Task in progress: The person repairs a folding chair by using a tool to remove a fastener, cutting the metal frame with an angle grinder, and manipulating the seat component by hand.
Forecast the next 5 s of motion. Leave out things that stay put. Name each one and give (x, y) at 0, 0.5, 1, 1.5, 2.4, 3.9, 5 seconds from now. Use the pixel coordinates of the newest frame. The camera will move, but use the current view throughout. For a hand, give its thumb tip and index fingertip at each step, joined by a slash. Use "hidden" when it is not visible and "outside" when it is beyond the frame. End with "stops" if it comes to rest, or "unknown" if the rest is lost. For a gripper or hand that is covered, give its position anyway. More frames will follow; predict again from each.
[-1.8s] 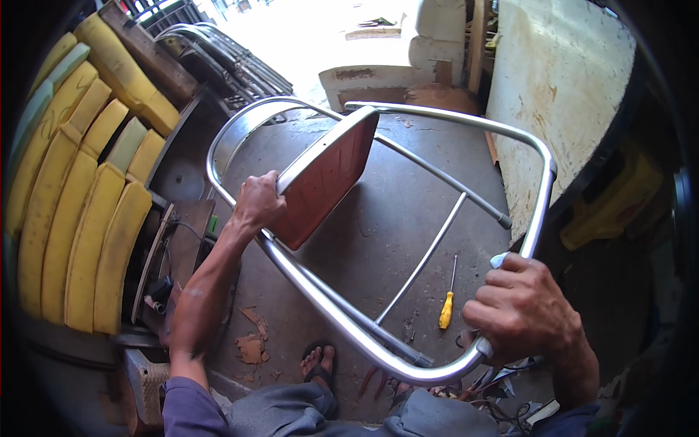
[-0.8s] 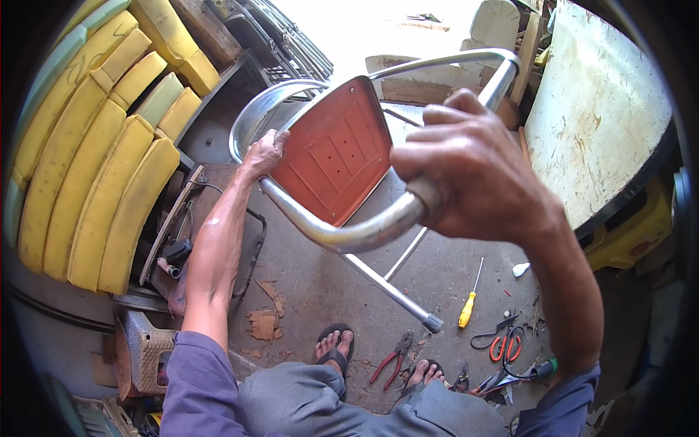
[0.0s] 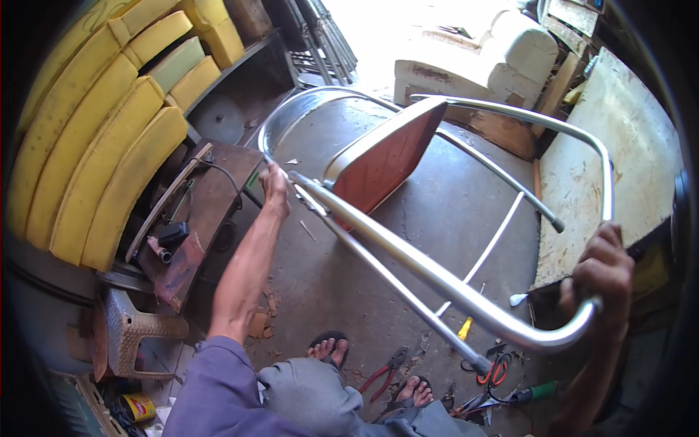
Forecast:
metal folding chair with orange seat: (393, 186) (411, 187) (385, 176) (382, 176) (362, 157) (383, 155) (380, 150)
left hand: (270, 161)/(282, 166) (298, 172)/(315, 167) (287, 160)/(310, 149) (292, 153)/(322, 144) (291, 153)/(322, 146) (285, 158)/(304, 165) (309, 210)/(331, 212)
right hand: (562, 297)/(585, 288) (539, 319)/(560, 325) (461, 309)/(486, 315) (427, 298)/(442, 309) (378, 177)/(394, 191) (341, 265)/(356, 283) (408, 269)/(422, 286)

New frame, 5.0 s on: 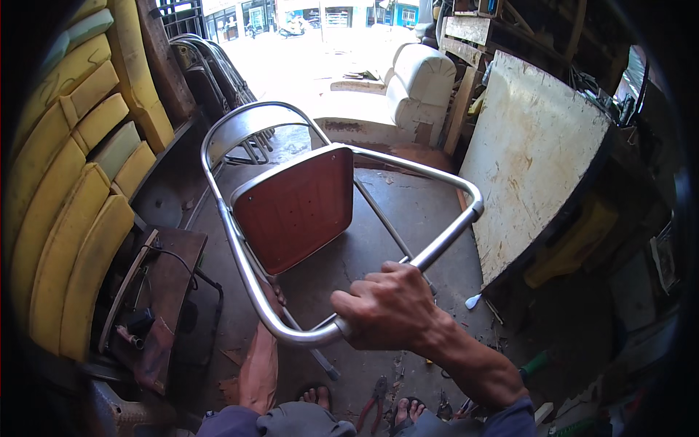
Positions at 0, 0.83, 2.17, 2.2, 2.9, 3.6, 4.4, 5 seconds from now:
metal folding chair with orange seat: (306, 213) (327, 241) (394, 281) (397, 277) (383, 276) (371, 282) (372, 267) (349, 280)
left hand: (255, 280)/(275, 278) (274, 306)/(289, 310) (413, 209)/(412, 211) (408, 224)/(404, 223) (319, 299)/(324, 304) (327, 315)/(321, 318) (324, 237)/(322, 241) (361, 307)/(362, 297)
right hand: (351, 306)/(366, 316) (409, 409)/(410, 403) (463, 372)/(456, 380) (463, 372)/(456, 381) (447, 386)/(441, 394) (453, 391)/(446, 395) (424, 366)/(435, 362) (367, 408)/(379, 403)

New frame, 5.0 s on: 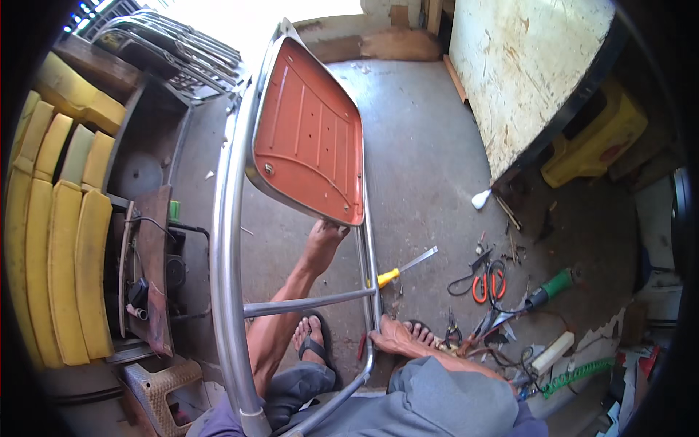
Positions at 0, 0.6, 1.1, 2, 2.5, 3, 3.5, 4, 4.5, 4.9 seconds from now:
metal folding chair with orange seat: (306, 191) (310, 202) (322, 218) (307, 230) (301, 235) (301, 235) (301, 235) (309, 230) (303, 232) (294, 228)
green angle grinder: (554, 286) (554, 286) (554, 286) (511, 279) (423, 245) (429, 229) (419, 233) (410, 234) (404, 223) (439, 235)
left hand: (333, 219)/(337, 207) (345, 225)/(340, 220) (349, 237)/(336, 234) (360, 249)/(356, 241) (365, 270)/(357, 267) (405, 294)/(404, 245) (399, 297)/(396, 255) (367, 247)/(359, 238) (361, 250)/(357, 240) (174, 244)/(205, 219)
right hand: (366, 334)/(381, 325) (357, 343)/(374, 335) (502, 281)/(508, 279) (506, 287)/(506, 277) (427, 249)/(424, 235) (435, 218)/(419, 216) (427, 222)/(412, 222) (401, 237)/(416, 217) (406, 243)/(421, 211) (429, 250)/(447, 225)

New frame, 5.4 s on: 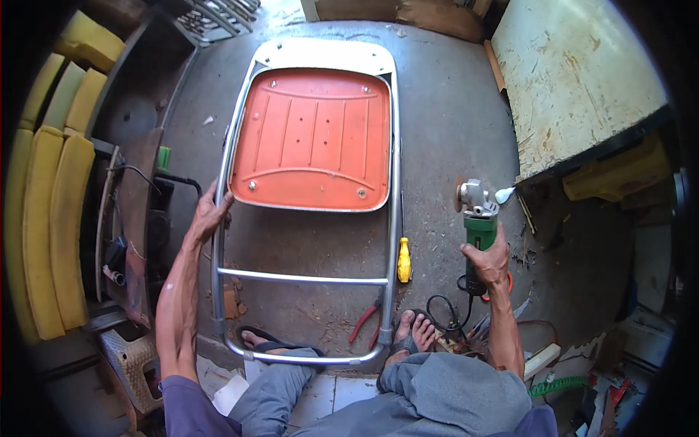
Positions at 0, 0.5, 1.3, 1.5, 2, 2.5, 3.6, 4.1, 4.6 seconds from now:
metal folding chair with orange seat: (309, 186) (311, 185) (307, 180) (311, 182) (356, 217) (358, 209) (356, 205) (356, 203) (360, 201)
green angle grinder: (478, 232) (489, 246) (497, 265) (499, 254) (523, 268) (511, 274) (501, 287) (517, 309) (509, 291)
left hand: (235, 192)/(226, 175) (419, 275)/(420, 267) (387, 250)/(372, 238) (383, 262)/(369, 249) (421, 300)/(409, 289) (424, 290)/(413, 280) (423, 283)/(413, 272) (426, 274)/(412, 263) (428, 274)/(416, 265)
right hand: (466, 244)/(483, 223) (477, 259)/(492, 241) (485, 274)/(493, 255) (490, 264)/(496, 246) (514, 275)/(519, 259) (502, 284)/(507, 267) (490, 299)/(496, 281) (507, 317)/(513, 298) (501, 304)/(503, 286)

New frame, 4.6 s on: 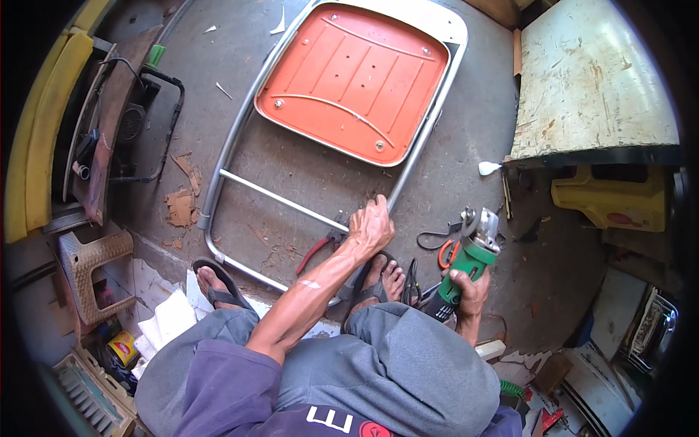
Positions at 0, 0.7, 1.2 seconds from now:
green angle grinder: (469, 262) (471, 196) (414, 123)
left hand: (388, 220)/(378, 208) (341, 125)/(339, 109) (347, 131)/(349, 103)
right hand: (457, 272)/(464, 255) (459, 209)/(476, 185) (439, 139)/(415, 100)

